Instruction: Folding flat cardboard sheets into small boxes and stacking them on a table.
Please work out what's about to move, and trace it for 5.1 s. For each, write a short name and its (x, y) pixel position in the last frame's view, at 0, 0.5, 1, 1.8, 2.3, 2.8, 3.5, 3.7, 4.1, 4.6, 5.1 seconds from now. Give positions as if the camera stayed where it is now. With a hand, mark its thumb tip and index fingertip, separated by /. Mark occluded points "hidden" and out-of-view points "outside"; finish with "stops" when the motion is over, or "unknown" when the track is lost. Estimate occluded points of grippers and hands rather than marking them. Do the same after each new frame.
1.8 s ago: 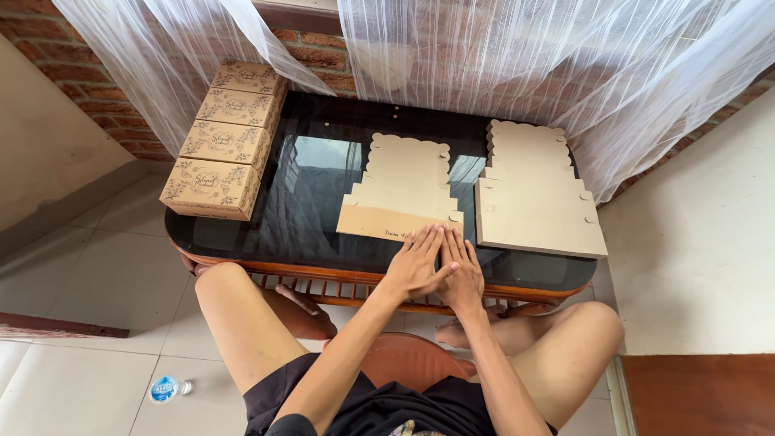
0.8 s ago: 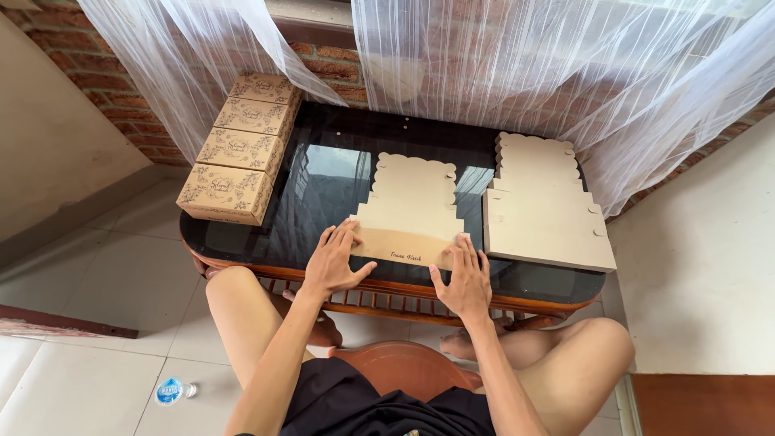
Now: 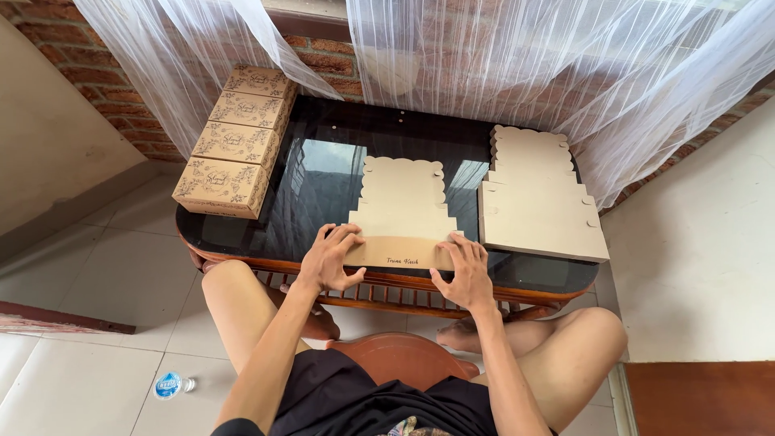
left hand: (365, 272)/(361, 245) (361, 265)/(359, 247) (352, 224)/(351, 230) (360, 233)/(358, 223) (359, 231)/(358, 221) (381, 235)/(379, 218) (374, 239)/(354, 209) (376, 241)/(354, 209) (375, 244)/(352, 209) (391, 248)/(380, 203) (387, 234)/(389, 225)
right hand: (430, 271)/(439, 248) (433, 265)/(440, 249) (451, 243)/(456, 243) (390, 240)/(395, 226) (404, 240)/(413, 217) (432, 234)/(443, 213) (419, 245)/(444, 214) (417, 250)/(443, 213) (417, 245)/(444, 214) (455, 228)/(462, 211) (493, 226)/(485, 212)

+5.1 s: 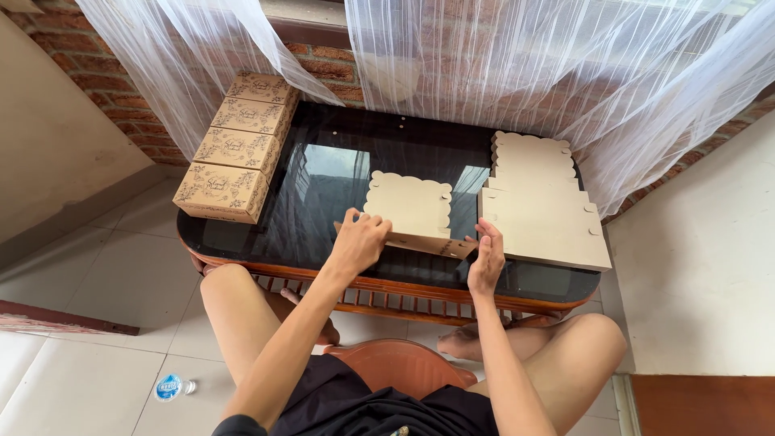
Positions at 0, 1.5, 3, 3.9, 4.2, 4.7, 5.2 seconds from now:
flat scalloped cardboard box sheet: (408, 216) (404, 231) stops
left hand: (383, 239)/(386, 230) (405, 242)/(404, 228) (407, 214)/(407, 205) (392, 204)/(374, 182) (391, 205)/(375, 183) (389, 206)/(375, 183) (404, 221)/(383, 193)
right hand: (488, 232)/(481, 218) (437, 220)/(434, 213) (412, 209)/(424, 188) (410, 208)/(423, 189) (402, 208)/(405, 182) (421, 205)/(434, 189) (421, 205)/(434, 187)

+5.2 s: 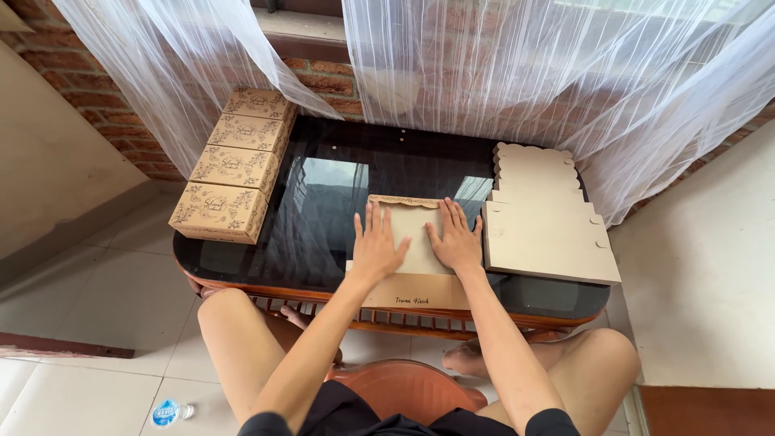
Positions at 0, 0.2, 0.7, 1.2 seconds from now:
left hand: (409, 239)/(387, 211) (423, 272)/(392, 238) (413, 273)/(392, 240) (412, 272)/(394, 237)
right hand: (426, 222)/(439, 204) (426, 224)/(434, 205) (434, 205)/(440, 202) (438, 203)/(444, 196)

